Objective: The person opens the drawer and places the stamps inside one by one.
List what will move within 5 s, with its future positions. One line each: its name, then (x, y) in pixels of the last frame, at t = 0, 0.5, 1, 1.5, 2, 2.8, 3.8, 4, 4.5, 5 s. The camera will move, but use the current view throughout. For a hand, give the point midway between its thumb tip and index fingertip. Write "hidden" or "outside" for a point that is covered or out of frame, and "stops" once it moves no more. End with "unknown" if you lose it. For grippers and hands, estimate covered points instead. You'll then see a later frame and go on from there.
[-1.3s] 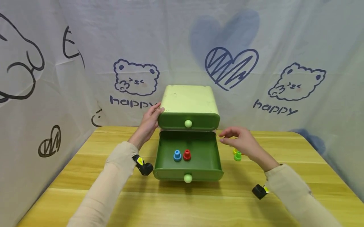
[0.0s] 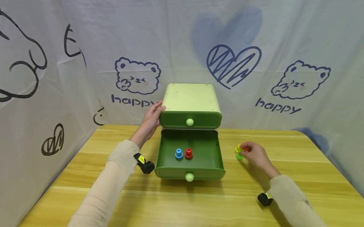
light green stamp: (239, 155) (239, 156) (237, 159) (236, 157) (233, 149) (226, 141) (210, 149) (206, 151) (201, 151) (199, 152)
right hand: (236, 149) (233, 153) (231, 158) (231, 153) (227, 147) (221, 140) (208, 148) (204, 150) (198, 150) (197, 151)

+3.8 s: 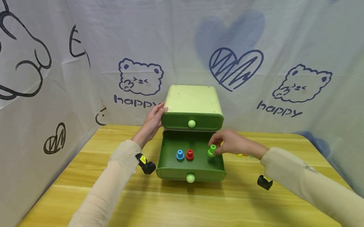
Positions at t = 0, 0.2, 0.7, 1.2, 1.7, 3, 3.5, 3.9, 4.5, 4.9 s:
light green stamp: (212, 151) (208, 153) (202, 152) (200, 153) stops
green plastic drawer with knob: (191, 160) (191, 160) (191, 160) (191, 160) (191, 160) (191, 160) (191, 160) (191, 159) (192, 148) (192, 145)
right hand: (209, 149) (205, 151) (200, 151) (198, 152) (197, 152) (191, 172) (188, 179) (187, 179) (189, 160) (189, 153)

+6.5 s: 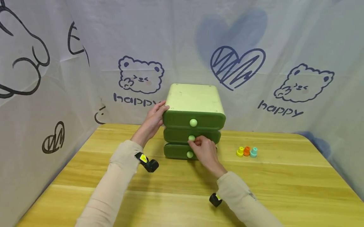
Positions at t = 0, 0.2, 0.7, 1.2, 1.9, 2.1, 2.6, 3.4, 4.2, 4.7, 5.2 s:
green plastic drawer with knob: (188, 152) (188, 152) (190, 152) (191, 152) (191, 155) (190, 156) (189, 162) (191, 168) stops
right hand: (190, 140) (190, 141) (190, 154) (188, 155) (188, 160) (188, 163) (187, 172) (188, 183) (187, 187) (215, 157) (246, 138)

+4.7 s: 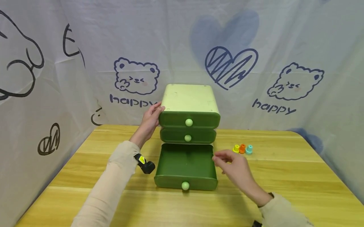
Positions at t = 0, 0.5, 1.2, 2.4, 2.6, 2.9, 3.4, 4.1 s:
turquoise stamp: (249, 149) (249, 149) (249, 149) (251, 150) (250, 147) (243, 144) (229, 147) (207, 153)
right hand: (210, 155) (241, 137) (244, 145) (246, 148) (245, 145) (238, 143) (224, 145) (205, 152)

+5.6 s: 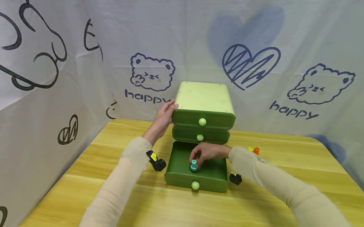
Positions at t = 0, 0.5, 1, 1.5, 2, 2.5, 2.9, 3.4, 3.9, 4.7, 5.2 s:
right hand: (192, 162) (190, 162) (190, 161) (195, 157) (214, 151) (237, 139) (248, 138) (252, 143) (250, 147) (249, 147) (244, 144)

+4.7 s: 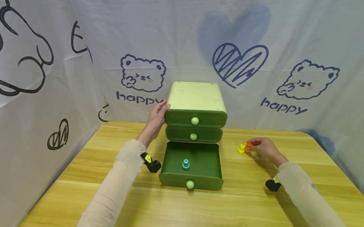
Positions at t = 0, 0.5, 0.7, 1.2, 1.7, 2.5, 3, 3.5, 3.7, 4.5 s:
orange stamp: (249, 148) (242, 145) (238, 145) (225, 148) (213, 155) (201, 163) (198, 164) (195, 165) stops
right hand: (242, 144) (236, 141) (232, 142) (221, 146) (209, 153) (199, 161) (196, 162) (194, 162) (192, 163) (195, 156)

